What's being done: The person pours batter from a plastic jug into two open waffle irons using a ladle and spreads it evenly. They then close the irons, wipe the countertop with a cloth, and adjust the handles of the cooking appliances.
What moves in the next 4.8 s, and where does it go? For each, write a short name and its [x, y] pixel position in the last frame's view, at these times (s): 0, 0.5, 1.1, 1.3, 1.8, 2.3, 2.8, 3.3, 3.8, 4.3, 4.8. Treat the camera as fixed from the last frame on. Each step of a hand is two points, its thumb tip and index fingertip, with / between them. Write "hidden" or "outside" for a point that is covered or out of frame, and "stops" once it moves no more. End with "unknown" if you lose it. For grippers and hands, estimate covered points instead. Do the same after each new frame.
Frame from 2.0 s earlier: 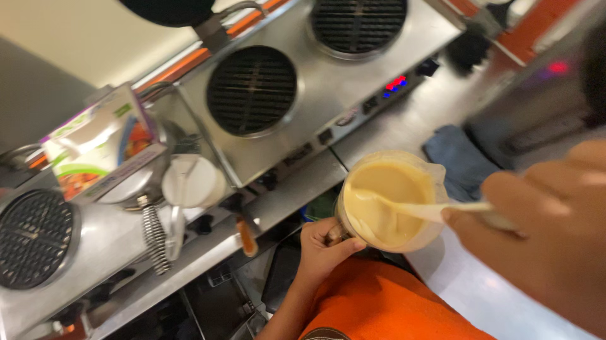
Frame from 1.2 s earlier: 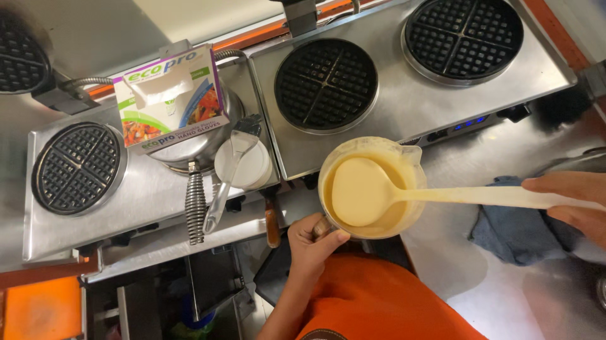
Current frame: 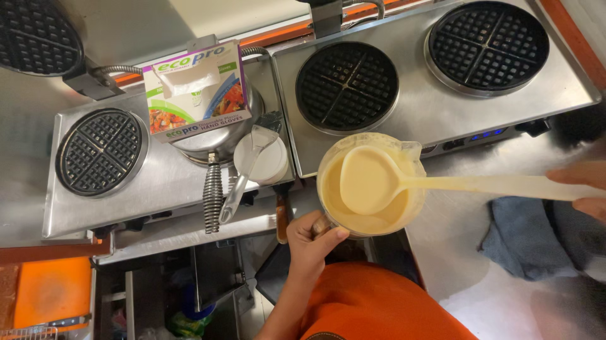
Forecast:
clear plastic batter jug: [370, 185] [375, 186] [376, 188] [371, 190] [366, 200] [361, 209] [364, 209] [366, 207] stops
white plastic ladle: [436, 183] [438, 167] [438, 95] [419, 71] [407, 67] [390, 64] [372, 66] [398, 69] [402, 62] [395, 61] [376, 80]
left hand: [344, 229]/[328, 238] [345, 230]/[317, 242] [347, 232]/[322, 242] [343, 233]/[317, 243] [340, 239]/[315, 249] [341, 248]/[341, 240] [344, 249]/[343, 245] [345, 247]/[344, 244] stops
right hand: [512, 178]/[508, 153] [501, 138]/[496, 117] [482, 67]/[481, 48] [486, 59]/[484, 44] [465, 84]/[463, 70] [450, 114]/[445, 101] [437, 107]/[427, 96] [450, 104]/[452, 92] [454, 88]/[453, 70] [444, 87]/[447, 71] [431, 99]/[431, 82]

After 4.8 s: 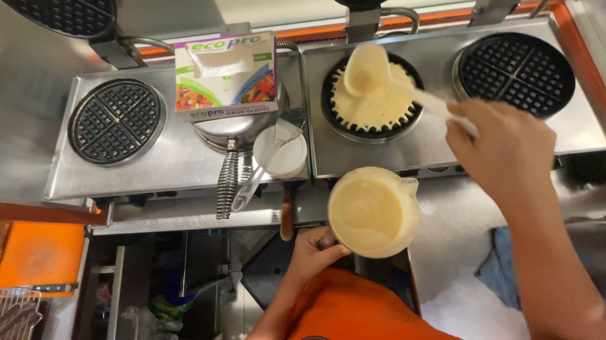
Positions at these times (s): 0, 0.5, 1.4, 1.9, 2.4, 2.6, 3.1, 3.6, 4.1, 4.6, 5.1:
white plastic ladle: [407, 91] [418, 128] [426, 120] [442, 70] [440, 80] [415, 70] [405, 71] [391, 77] [394, 100] [426, 116] [447, 127]
right hand: [457, 117]/[459, 101] [475, 169]/[479, 148] [492, 158]/[493, 142] [490, 99]/[492, 84] [477, 113]/[479, 96] [453, 95]/[451, 87] [443, 100]/[441, 90] [435, 107]/[433, 98] [447, 142]/[444, 125] [471, 162]/[472, 146] [503, 177]/[506, 161]

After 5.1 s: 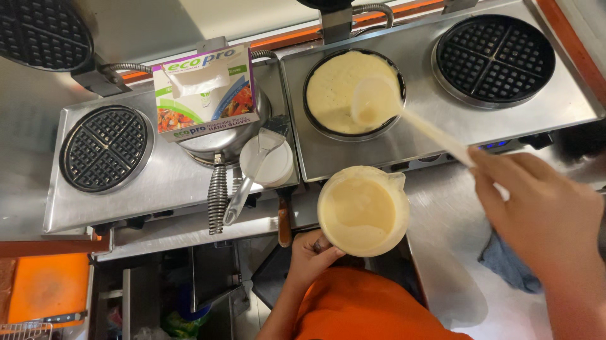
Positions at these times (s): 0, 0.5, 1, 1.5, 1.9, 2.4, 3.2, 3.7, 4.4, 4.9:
clear plastic batter jug: [363, 212] [363, 211] [362, 211] [363, 211] [362, 211] [363, 210] [358, 207] [345, 222] [348, 232] [355, 231]
white plastic ladle: [419, 123] [411, 114] [429, 119] [426, 77] [430, 90] [434, 85] [412, 79] [437, 145] [349, 191] [356, 186]
round steel waffle iron lid with black handle: [327, 4] [327, 4] [327, 4] [327, 4] [327, 4] [327, 4] [327, 4] [327, 4] [327, 4] outside
left hand: [344, 249]/[342, 243] [343, 249]/[343, 243] [342, 248]/[341, 245] [344, 248]/[343, 244] [343, 248]/[343, 243] [344, 248]/[343, 244] [337, 248]/[334, 245] [316, 255]/[317, 249] [321, 264]/[322, 256] [323, 267]/[303, 268]
right hand: [479, 167]/[479, 150] [452, 154]/[450, 136] [486, 167]/[488, 147] [469, 112]/[469, 96] [480, 129]/[482, 113] [479, 125]/[485, 108] [458, 114]/[459, 100] [494, 174]/[482, 154] outside outside

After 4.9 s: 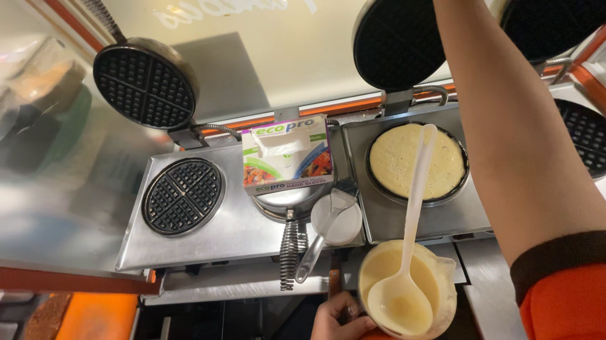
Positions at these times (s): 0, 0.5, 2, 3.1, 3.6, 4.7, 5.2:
clear plastic batter jug: [407, 289] [373, 300] outside [579, 294] [581, 292] [581, 285] [548, 298]
white plastic ladle: [409, 241] [373, 256] outside outside outside outside outside
round steel waffle iron lid with black handle: [401, 40] [417, 83] [391, 154] stops
left hand: [371, 324]/[350, 322] [345, 339]/[345, 320] outside/[437, 337] [514, 310]/[479, 301] [517, 306]/[478, 297] [517, 302]/[481, 294] [494, 310]/[461, 304]
right hand: [405, 47]/[414, 19] [446, 41]/outside outside outside outside outside outside

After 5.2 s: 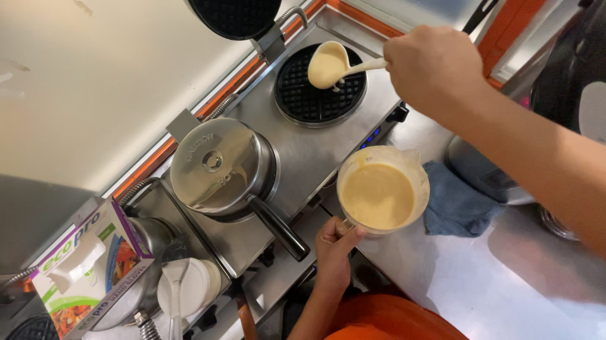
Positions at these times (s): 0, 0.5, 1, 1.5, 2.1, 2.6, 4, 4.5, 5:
clear plastic batter jug: [383, 190] [376, 201] [378, 204] stops
white plastic ladle: [360, 68] [347, 67] [343, 57] [338, 49] [331, 60] [344, 75] [314, 75] [315, 58] [359, 55]
left hand: [361, 227]/[342, 240] [354, 242]/[333, 252] [355, 246]/[340, 258] [353, 245]/[338, 259] [356, 244]/[342, 258] [353, 243]/[338, 257] [357, 247]/[359, 243] [359, 247]/[359, 247] [360, 246]/[359, 250]
right hand: [394, 63]/[398, 65] [387, 85]/[391, 80] [397, 90]/[393, 83] [403, 84]/[394, 84] [389, 90]/[385, 87] [391, 86]/[388, 73] [355, 71]/[353, 64] [354, 52]/[350, 50] [399, 54]/[401, 49]

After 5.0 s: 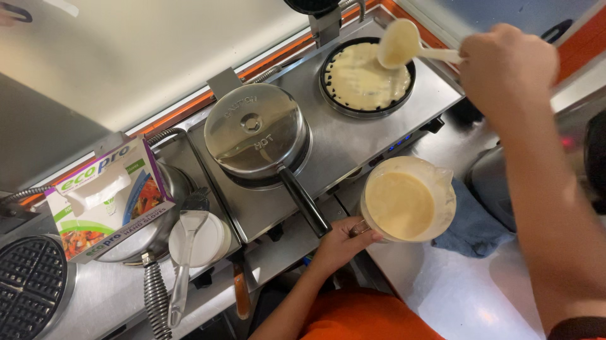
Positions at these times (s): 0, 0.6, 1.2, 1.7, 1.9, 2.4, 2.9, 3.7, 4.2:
white plastic ladle: [427, 53] [404, 86] [416, 39] [438, 71] [404, 88] [376, 47] [367, 73] [425, 82] [426, 59]
left hand: [379, 234]/[376, 238] [377, 231]/[373, 238] [378, 233]/[367, 240] [378, 232]/[363, 243] [377, 234]/[372, 239] [376, 235]/[371, 241] [377, 232]/[369, 240] stops
right hand: [467, 60]/[469, 56] [454, 96]/[454, 94] [457, 57]/[451, 55] [480, 85]/[478, 81] [449, 105]/[450, 102] [420, 66]/[413, 62] [411, 94]/[410, 89] [466, 106]/[468, 102] [464, 76]/[464, 74]

